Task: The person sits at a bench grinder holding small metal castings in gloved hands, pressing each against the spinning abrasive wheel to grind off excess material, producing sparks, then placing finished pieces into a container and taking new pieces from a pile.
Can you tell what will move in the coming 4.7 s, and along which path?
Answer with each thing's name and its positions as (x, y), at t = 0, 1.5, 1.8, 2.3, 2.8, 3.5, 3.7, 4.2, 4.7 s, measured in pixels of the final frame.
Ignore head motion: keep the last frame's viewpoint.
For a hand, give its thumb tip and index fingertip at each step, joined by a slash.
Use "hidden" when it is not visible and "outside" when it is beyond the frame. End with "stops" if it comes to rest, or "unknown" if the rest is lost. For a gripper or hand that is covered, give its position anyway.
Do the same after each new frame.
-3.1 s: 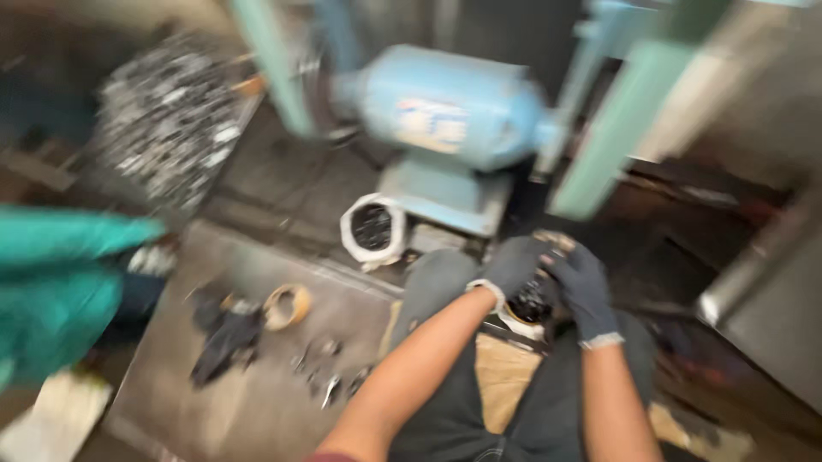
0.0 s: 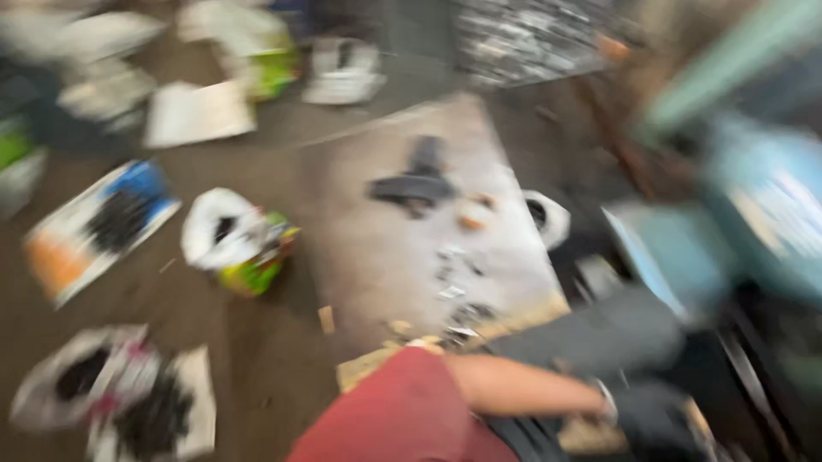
small forked metal casting: hidden (745, 421) (748, 390) (751, 425) (739, 385) (719, 394) (704, 388) (742, 390) (736, 411)
left hand: (700, 446)/(712, 434) (742, 415)/(727, 403) (744, 385)/(715, 380) (746, 418)/(719, 400) (740, 378)/(725, 382) (724, 387)/(736, 383) (711, 377)/(714, 375) (736, 381)/(714, 374) (732, 409)/(706, 405)
right hand: (712, 424)/(723, 417) (740, 432)/(738, 433) (742, 398)/(741, 388) (743, 433)/(751, 427) (740, 394)/(730, 392) (731, 402)/(722, 394) (721, 401)/(714, 399) (745, 400)/(744, 396) (761, 421)/(759, 420)

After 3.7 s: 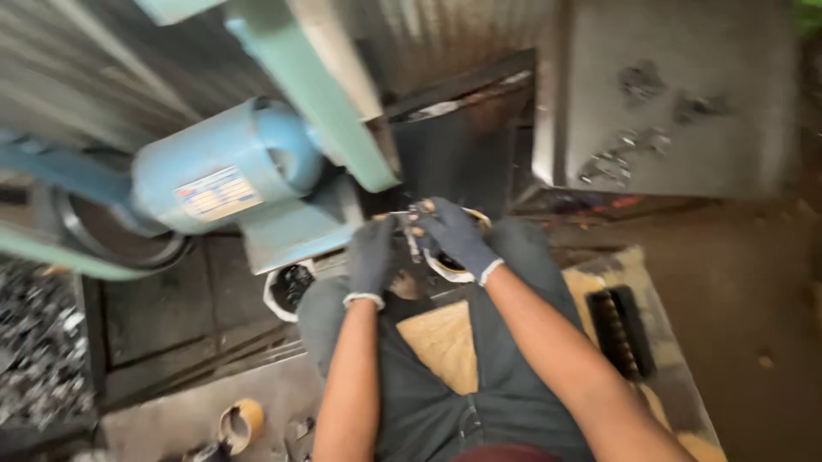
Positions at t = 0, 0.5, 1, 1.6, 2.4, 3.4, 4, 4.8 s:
small forked metal casting: (408, 226) (406, 198) (428, 197) (417, 230) (412, 207) (406, 203) (427, 199) hidden
left hand: (396, 222)/(397, 215) (397, 207)/(396, 214) (427, 200)/(428, 212) (410, 225)/(418, 219) (404, 216)/(412, 229) (398, 213)/(409, 221) (419, 216)/(419, 227) (431, 228)/(424, 218)
right hand: (417, 216)/(419, 215) (414, 199)/(413, 193) (432, 185)/(433, 182) (418, 246)/(403, 215) (414, 226)/(397, 209) (406, 217)/(393, 209) (431, 209)/(425, 190) (533, 177)/(556, 150)

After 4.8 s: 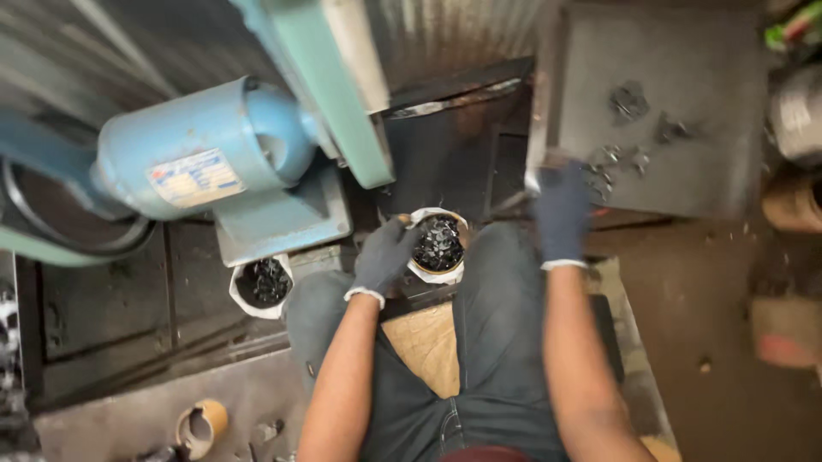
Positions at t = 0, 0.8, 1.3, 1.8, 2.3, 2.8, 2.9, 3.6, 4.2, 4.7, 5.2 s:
small forked metal casting: hidden hidden hidden (410, 198) (390, 212) (425, 187) (431, 192) (434, 189) (391, 197) (406, 188) (400, 205)
left hand: (419, 228)/(411, 217) (445, 245)/(441, 235) (428, 219)/(423, 209) (399, 217)/(391, 201) (379, 212)/(376, 226) (411, 195)/(413, 200) (414, 203)/(414, 196) (420, 200)/(415, 213) (383, 201)/(391, 197) (401, 196)/(400, 203) (395, 225)/(384, 216)

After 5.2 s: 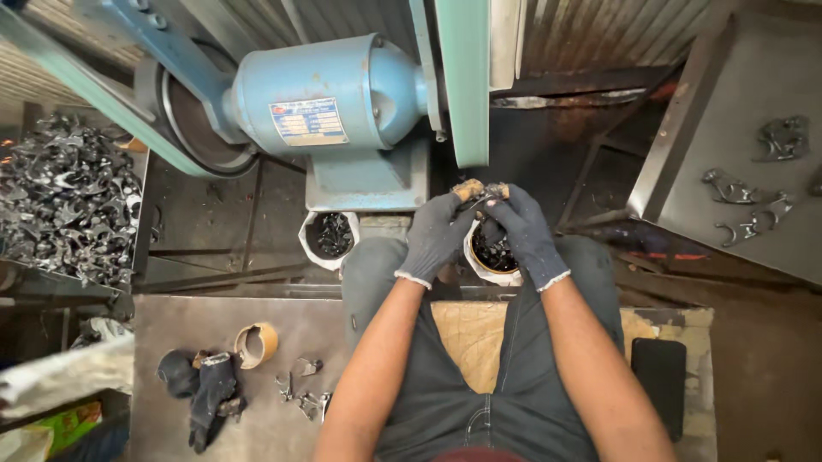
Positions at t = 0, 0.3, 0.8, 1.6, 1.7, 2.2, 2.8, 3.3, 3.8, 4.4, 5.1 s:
small forked metal casting: (485, 194) (482, 196) (487, 197) (492, 183) (489, 180) (509, 191) (487, 201) (480, 184) (475, 185) (480, 187) (508, 190)
left hand: (475, 211)/(466, 200) (465, 197)/(463, 205) (473, 199)/(469, 203) (486, 189)/(479, 202) (484, 188)/(479, 201) (499, 199)/(491, 201) (479, 202)/(490, 209) (470, 188)/(478, 196) (469, 186)/(468, 194) (468, 194)/(474, 200) (493, 200)/(485, 209)
right hand: (492, 203)/(485, 195) (488, 199)/(484, 196) (490, 208)/(492, 191) (504, 184)/(501, 181) (504, 182)/(499, 181) (505, 213)/(509, 178) (480, 225)/(471, 195) (476, 196)/(466, 182) (473, 195)/(467, 181) (476, 203)/(467, 187) (509, 190)/(514, 168)

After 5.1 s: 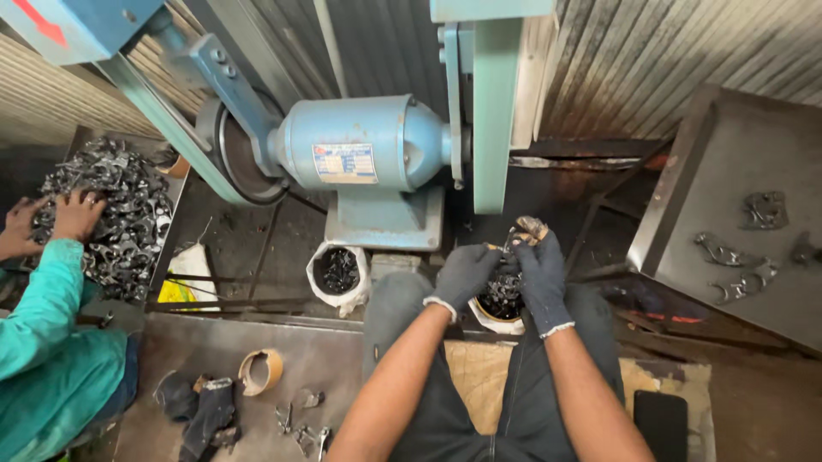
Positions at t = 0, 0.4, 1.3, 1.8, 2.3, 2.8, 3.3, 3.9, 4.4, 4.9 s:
small forked metal casting: (516, 239) (511, 214) hidden hidden hidden hidden hidden hidden hidden hidden
small forked metal casting: (721, 252) (721, 252) (517, 264) (495, 249) (489, 241) (501, 233) (505, 256) (485, 229) (500, 232) (516, 262)
left hand: (502, 247)/(494, 255) (503, 238)/(501, 237) (515, 274)/(517, 258) (491, 247)/(481, 238) (480, 242)/(469, 252) (493, 236)/(490, 255) (495, 257)/(502, 245) (478, 236)/(473, 240) (492, 235)/(486, 250) (504, 256)/(512, 242)
right hand: (518, 239)/(523, 220) (517, 215)/(515, 204) (516, 279)/(533, 253) (496, 250)/(494, 247) (495, 247)/(494, 245) (508, 243)/(510, 240) (516, 271)/(522, 260) (494, 240)/(492, 236) (509, 239)/(506, 238) (531, 278)/(529, 267)

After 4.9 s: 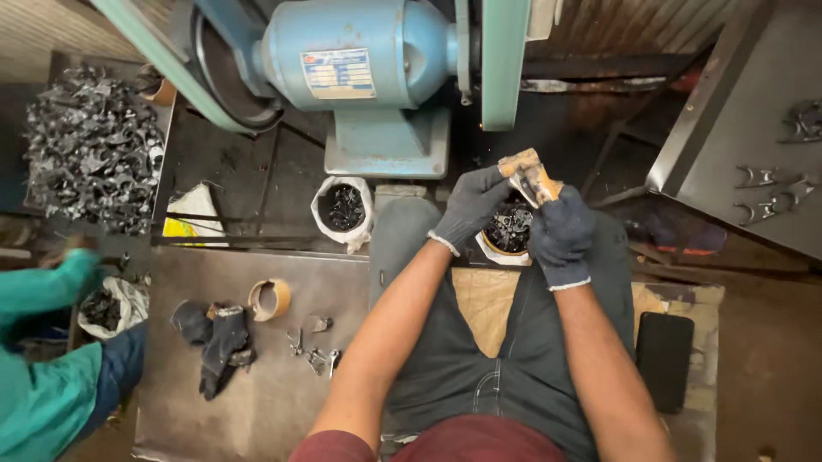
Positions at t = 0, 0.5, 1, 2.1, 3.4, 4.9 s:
small forked metal casting: (527, 185) (531, 180) (501, 155) (496, 158) (492, 167) (512, 182)
left hand: (514, 180)/(523, 166) (514, 182)/(515, 173) (495, 155)/(485, 170) (490, 157)/(493, 169) (487, 170)/(479, 176) (504, 180)/(504, 180)
right hand: (542, 203)/(541, 191) (535, 189)/(541, 182) (513, 159)/(506, 155) (506, 162)/(506, 163) (505, 172)/(500, 174) (509, 199)/(504, 167)

